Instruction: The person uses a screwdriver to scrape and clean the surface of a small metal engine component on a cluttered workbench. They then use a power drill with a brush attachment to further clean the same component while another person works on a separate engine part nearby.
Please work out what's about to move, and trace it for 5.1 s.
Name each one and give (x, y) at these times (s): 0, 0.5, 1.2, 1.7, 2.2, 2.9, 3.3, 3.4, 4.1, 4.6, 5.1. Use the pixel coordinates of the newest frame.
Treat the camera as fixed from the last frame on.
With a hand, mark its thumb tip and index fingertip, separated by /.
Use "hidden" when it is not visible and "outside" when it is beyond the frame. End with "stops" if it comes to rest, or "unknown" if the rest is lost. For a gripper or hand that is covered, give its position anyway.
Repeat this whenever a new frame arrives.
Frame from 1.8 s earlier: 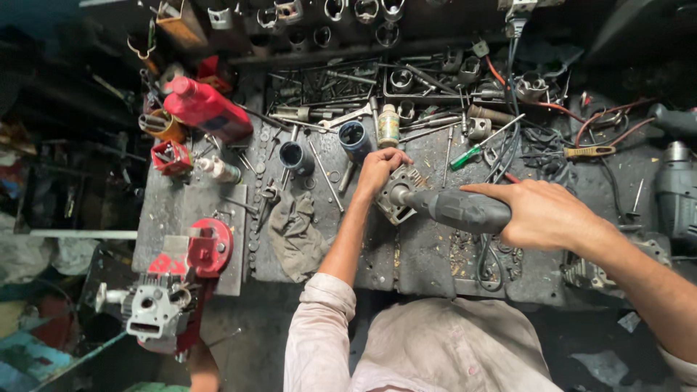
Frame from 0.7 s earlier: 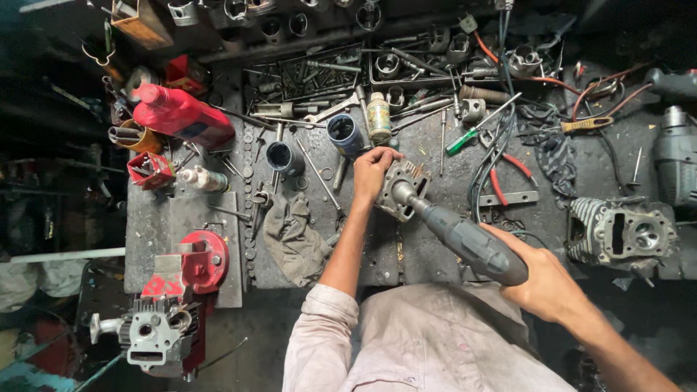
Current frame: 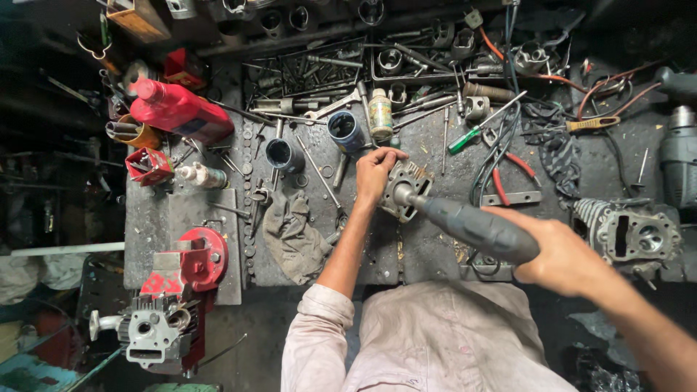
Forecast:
grey power drill with wire brush: (475, 229) (498, 260) (456, 253) (435, 271) (438, 282) (448, 282) (442, 298) (437, 294) (420, 288) (461, 303) (441, 289)
small metal cylinder head: (404, 189) (404, 193) (402, 194) (402, 191) (396, 201) (402, 200) (402, 200) (400, 202) (400, 199) (406, 200) (409, 200)
left hand: (393, 153)/(402, 155) (392, 158)/(401, 160) (396, 156)/(404, 158) (393, 152)/(401, 156) (404, 168)/(412, 169) (406, 163)/(413, 167) (404, 161)/(411, 163) (403, 161)/(412, 163) (405, 164)/(413, 167) (397, 162)/(406, 164) (402, 165)/(410, 167)
right hand: (516, 275)/(484, 211) (526, 314)/(514, 248) (501, 297)/(471, 223) (480, 323)/(449, 240) (478, 337)/(450, 252) (467, 346)/(472, 275) (452, 356)/(467, 294) (445, 349)/(460, 284) (450, 352)/(452, 274) (473, 361)/(485, 298) (470, 344)/(460, 262)

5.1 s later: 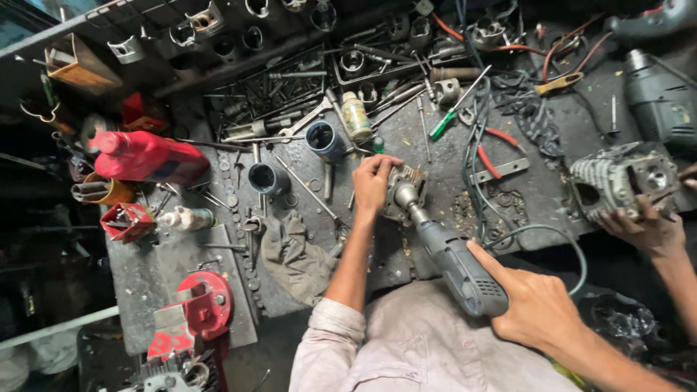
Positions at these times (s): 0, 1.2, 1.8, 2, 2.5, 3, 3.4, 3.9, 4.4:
grey power drill with wire brush: (457, 268) (552, 225) (543, 246) (510, 246) (498, 249) (494, 242) (503, 243) (505, 235) (506, 232)
small metal cylinder head: (403, 193) (409, 219) (401, 203) (402, 189) (404, 184) stops
left hand: (387, 161)/(395, 161) (394, 217)/(381, 196) (404, 186)/(386, 174) (413, 172)/(386, 160) (412, 168)/(383, 150) (412, 169)/(384, 149) (412, 170)/(383, 151) (411, 169)/(382, 157) (409, 166)/(376, 164)
right hand: (499, 313)/(468, 237) (582, 291)/(563, 265) (566, 299)/(558, 238) (537, 294)/(526, 236) (529, 293)/(508, 233) (531, 280)/(505, 220) (535, 280)/(509, 223) (542, 284)/(510, 228) (546, 278)/(532, 263)

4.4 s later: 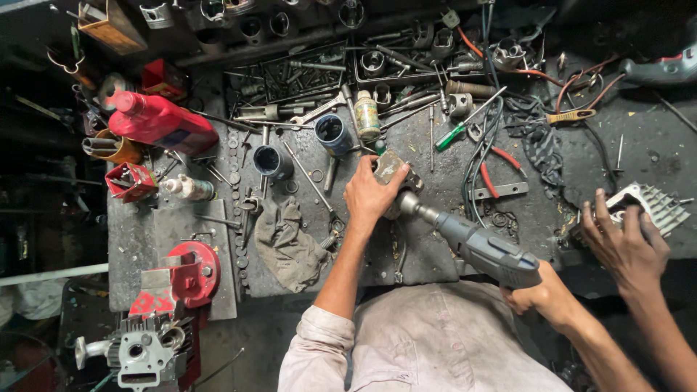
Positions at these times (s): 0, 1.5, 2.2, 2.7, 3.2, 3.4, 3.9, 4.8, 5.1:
grey power drill with wire brush: (488, 250) (474, 251) (477, 261) (454, 263) (500, 257) (492, 253) (480, 252) (487, 240) (446, 276)
right hand: (517, 301)/(507, 285) (510, 293)/(489, 230) (501, 311)/(489, 251) (484, 307)/(472, 240) (529, 310)/(506, 265) (520, 300)/(497, 245) (507, 295)/(490, 233) (530, 291)/(500, 242) (462, 321)/(465, 251)

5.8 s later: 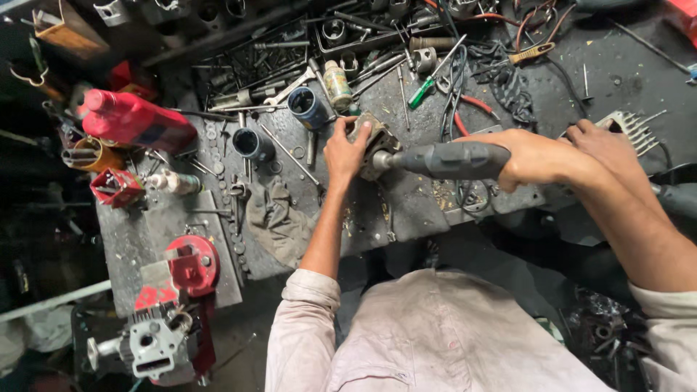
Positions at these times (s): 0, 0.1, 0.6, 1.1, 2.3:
grey power drill with wire brush: (449, 161) (451, 163) (433, 210) (423, 184) (434, 193)
right hand: (511, 192)/(456, 151) (508, 195)/(456, 151) (469, 250)/(446, 187) (476, 208)/(431, 156) (473, 227)/(449, 169)

